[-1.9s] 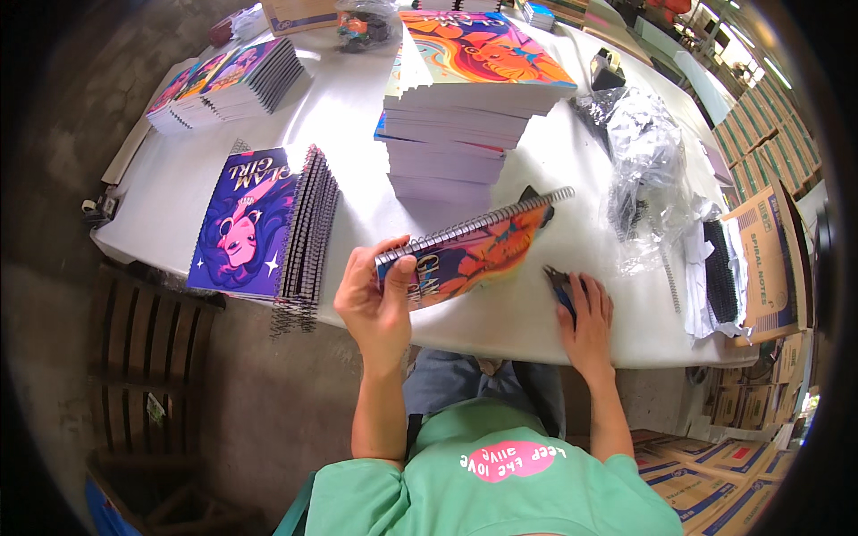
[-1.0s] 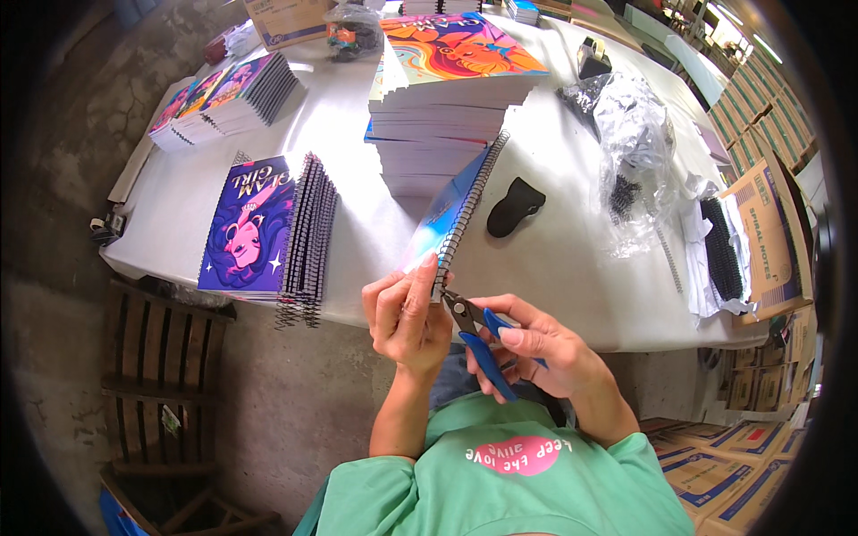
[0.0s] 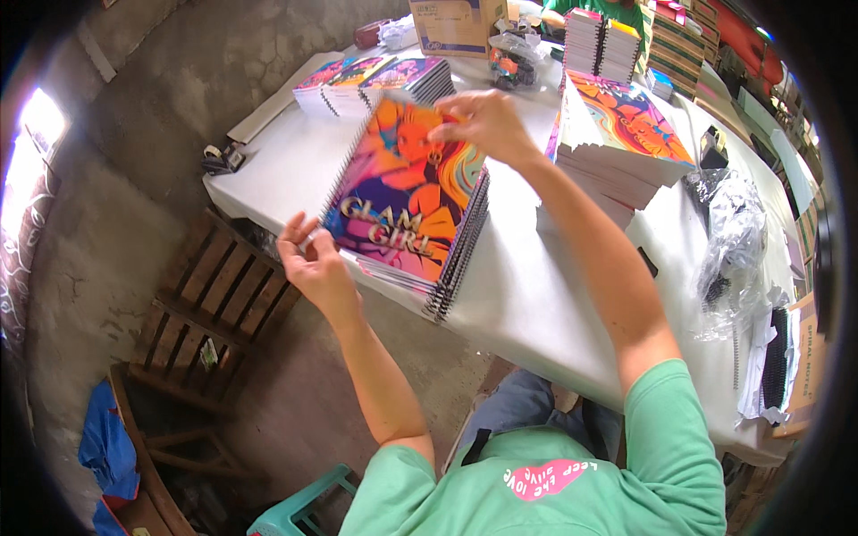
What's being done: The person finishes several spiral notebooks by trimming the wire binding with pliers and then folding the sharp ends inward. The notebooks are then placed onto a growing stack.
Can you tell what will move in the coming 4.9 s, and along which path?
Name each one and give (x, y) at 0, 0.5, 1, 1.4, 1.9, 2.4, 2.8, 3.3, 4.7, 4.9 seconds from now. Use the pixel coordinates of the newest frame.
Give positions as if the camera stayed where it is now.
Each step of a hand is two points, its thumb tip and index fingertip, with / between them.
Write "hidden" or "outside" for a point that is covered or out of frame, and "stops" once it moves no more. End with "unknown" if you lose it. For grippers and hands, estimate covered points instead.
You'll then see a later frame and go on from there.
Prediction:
orange Glam Girl notebook: (399, 190) (416, 212) (424, 201) stops
orange Glam Girl notebook: (627, 121) (627, 121) (627, 121) (634, 118) (655, 101) (656, 104) (646, 297) (595, 331) (605, 326) (606, 328)
black spiral wire coil: (736, 359) (736, 359) (736, 359) (736, 359) (736, 359) (736, 359) (736, 359) (736, 359) (689, 348) (674, 371)
left hand: (324, 231)/(308, 213) (325, 239)/(351, 221) (309, 309)/(283, 273) (578, 277)/(553, 237) (637, 170)/(612, 131) (640, 168)/(621, 131) (673, 330)/(680, 274) (603, 330)/(591, 322) (657, 374)/(630, 346) (658, 372)/(629, 347)
right hand: (440, 139)/(447, 111) (481, 144)/(466, 154) (681, 127)/(703, 123) (669, 139)/(679, 146) (699, 123)/(697, 123) (715, 115)/(717, 106) (683, 332)/(691, 309) (735, 318)/(749, 303) (690, 352)/(682, 341) (676, 367)/(666, 359)

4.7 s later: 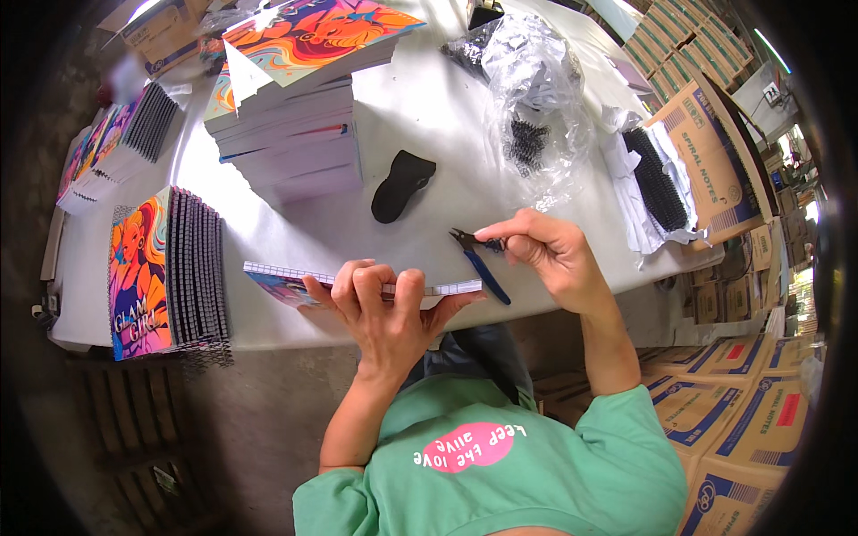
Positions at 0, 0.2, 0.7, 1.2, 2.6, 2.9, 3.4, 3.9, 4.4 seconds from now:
orange Glam Girl notebook: (359, 288) (362, 289) (364, 290) (369, 292) (365, 287) (363, 288) (362, 283) (351, 269) (389, 280)
black rubber pad: (402, 185) (402, 185) (402, 185) (402, 185) (536, 337) (425, 251) (440, 220) (422, 280) (334, 225)
black spiral wire coil: (499, 245) (495, 279) (496, 283) (523, 297) (464, 301) (510, 301) (482, 274) (481, 284) (419, 264)
left hand: (476, 291)/(411, 287) (475, 289)/(410, 289) (465, 285)/(401, 271) (454, 300)/(392, 292) (456, 298)/(396, 278) (461, 300)/(390, 252) (409, 288)/(333, 265) (386, 267)/(312, 249) (378, 274)/(287, 253)
right hand: (503, 250)/(481, 244) (493, 277)/(470, 275) (475, 308)/(492, 284) (499, 281)/(467, 274) (480, 273)/(463, 273) (460, 253)/(436, 244) (434, 234)/(406, 227) (392, 235)/(367, 229) (367, 232)/(331, 222)

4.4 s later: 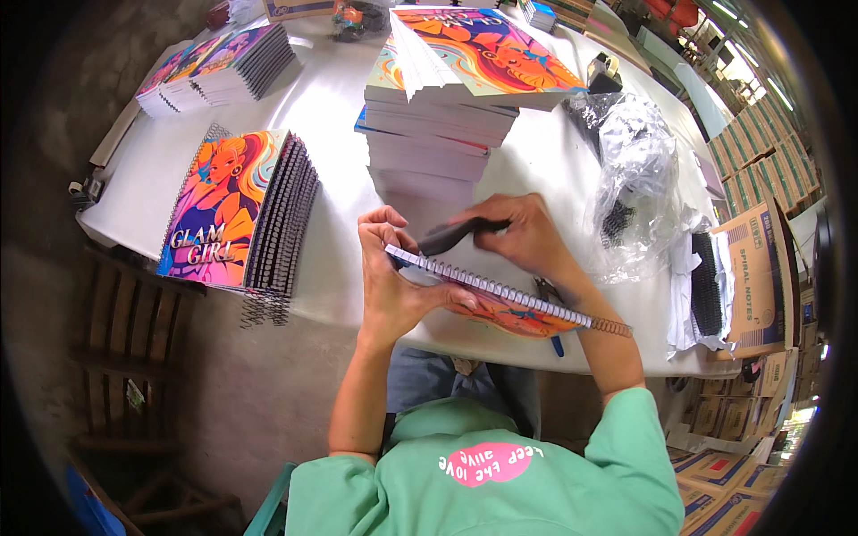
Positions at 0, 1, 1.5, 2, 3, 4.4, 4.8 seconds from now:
orange Glam Girl notebook: (485, 300) (446, 243) (453, 246) (408, 270) (223, 208) (221, 198) (221, 198)
orange Glam Girl notebook: (483, 51) (483, 51) (483, 51) (483, 51) (483, 51) (496, 27) outside
blue-handled pliers: (551, 308) (551, 306) (464, 335) (543, 305) (563, 311) stops
black rubber pad: (459, 234) (524, 204) stops
black spiral wire coil: (509, 295) (457, 223) (461, 220) (425, 218) (308, 206) (264, 202) (264, 202)
left hand: (472, 292)/(395, 241) (425, 282)/(405, 258) (410, 296)/(404, 265) (316, 301)/(310, 270) (140, 262)/(146, 241) (481, 113)/(437, 63) (473, 7)/(468, 16)
right hand: (481, 251)/(457, 231) (545, 331)/(565, 298) (456, 377)/(449, 328) (535, 323)/(548, 287) (271, 163)/(294, 119) (529, 35)/(541, 28) (581, 22)/(573, 19)

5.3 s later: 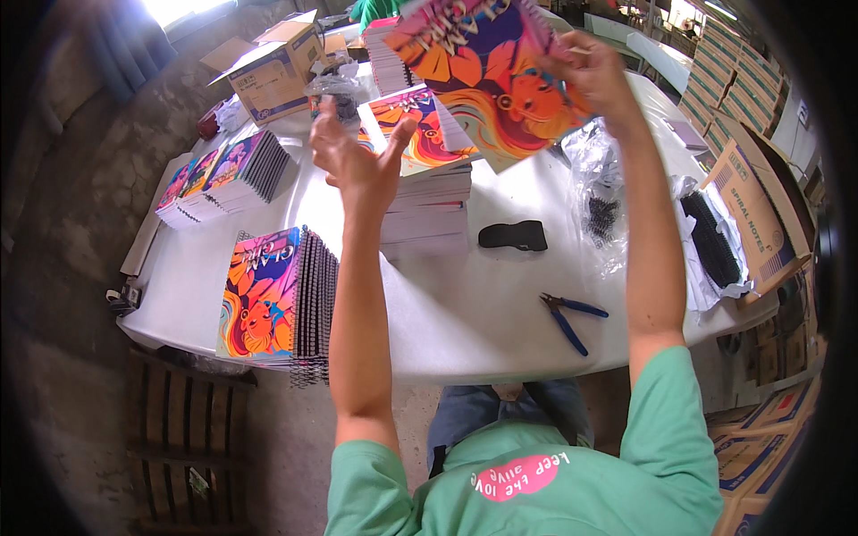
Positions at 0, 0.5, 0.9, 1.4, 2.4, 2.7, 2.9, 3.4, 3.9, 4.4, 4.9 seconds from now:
orange Glam Girl notebook: (489, 74) (466, 308) (456, 304) (477, 314) (479, 330) (477, 330) (477, 330) (484, 318) stops
black spiral wire coil: hidden hidden hidden hidden hidden (661, 258) (661, 258) (621, 289) (601, 322) (587, 314) (605, 327)
bundle of black coils in white paper: (709, 241) (709, 241) (709, 241) (712, 243) (696, 250) stops
left hand: (414, 129)/(324, 101) (431, 337)/(415, 324) (435, 323)/(377, 295) (513, 320)/(499, 320) (524, 336)/(507, 335) (519, 339)/(506, 334) (516, 337)/(503, 334) (519, 324)/(507, 316) (534, 332)/(517, 316) (542, 331)/(520, 320) (546, 328)/(517, 321)
right hand: (536, 60)/(540, 44) (516, 300)/(519, 272) (494, 316)/(506, 284) (704, 228)/(716, 213) (672, 272)/(690, 249) (771, 360)/(767, 292) (740, 357)/(705, 256) (617, 233)/(627, 223) (593, 321)/(584, 310) (577, 319)/(571, 305) (574, 332)/(564, 303)

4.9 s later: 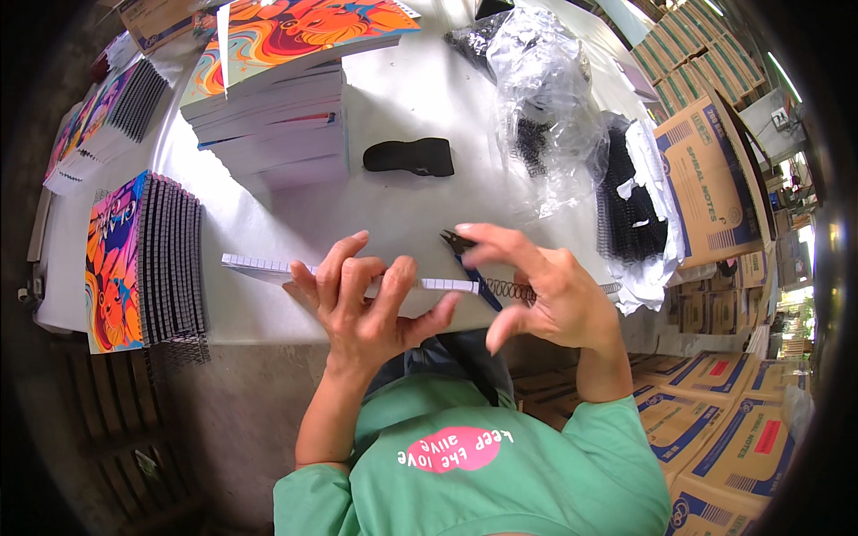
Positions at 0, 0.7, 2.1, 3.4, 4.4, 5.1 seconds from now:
orange Glam Girl notebook: (351, 277) (363, 284) (354, 274) (382, 277) (371, 270) (307, 232)
blue-handled pliers: (468, 261) (468, 261) (468, 261) (468, 261) (468, 261) (383, 320)
black rubber pad: (409, 157) (398, 151) (498, 296) (356, 210) (376, 172) (386, 189)
black spiral wire coil: (530, 291) (544, 316) (548, 301) (410, 273) (382, 254) (293, 216)
left hand: (448, 285)/(407, 276) (456, 301)/(406, 307) (409, 283)/(327, 253) (373, 282)/(282, 247) (304, 247)/(278, 240) (301, 285)/(262, 263)
right hand: (487, 297)/(474, 258) (431, 166)/(409, 134) (448, 248)/(425, 241) (364, 217)/(341, 214) (404, 181)/(387, 154) (382, 360)/(372, 290)

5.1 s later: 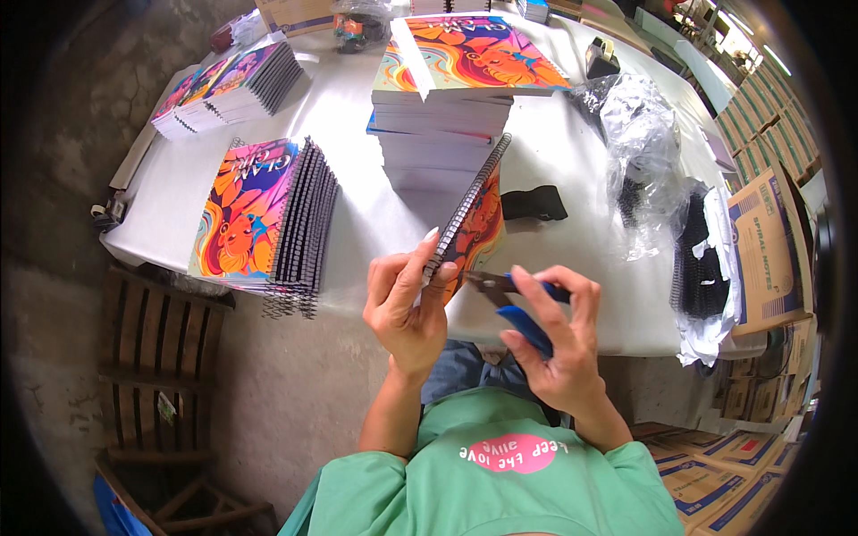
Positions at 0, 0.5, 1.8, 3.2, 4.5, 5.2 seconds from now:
orange Glam Girl notebook: (472, 221) (474, 223) (241, 205) stops
orange Glam Girl notebook: (480, 54) (480, 54) (480, 54) (493, 45) (505, 258) (486, 295)
blue-handled pliers: (520, 301) (504, 301) hidden (601, 297) stops
black spiral wire coil: (469, 204) (470, 203) (192, 216) (206, 197) stops
left hand: (449, 264)/(432, 234) (436, 268)/(435, 235) (185, 255)/(166, 248) (487, 121)/(441, 82) (449, 264)/(435, 230) (447, 292)/(426, 263)
right hand: (503, 341)/(519, 275) (494, 333)/(496, 275) (264, 145)/(265, 115) (539, 62)/(552, 63) (587, 273)/(586, 252) (541, 305)/(552, 278)

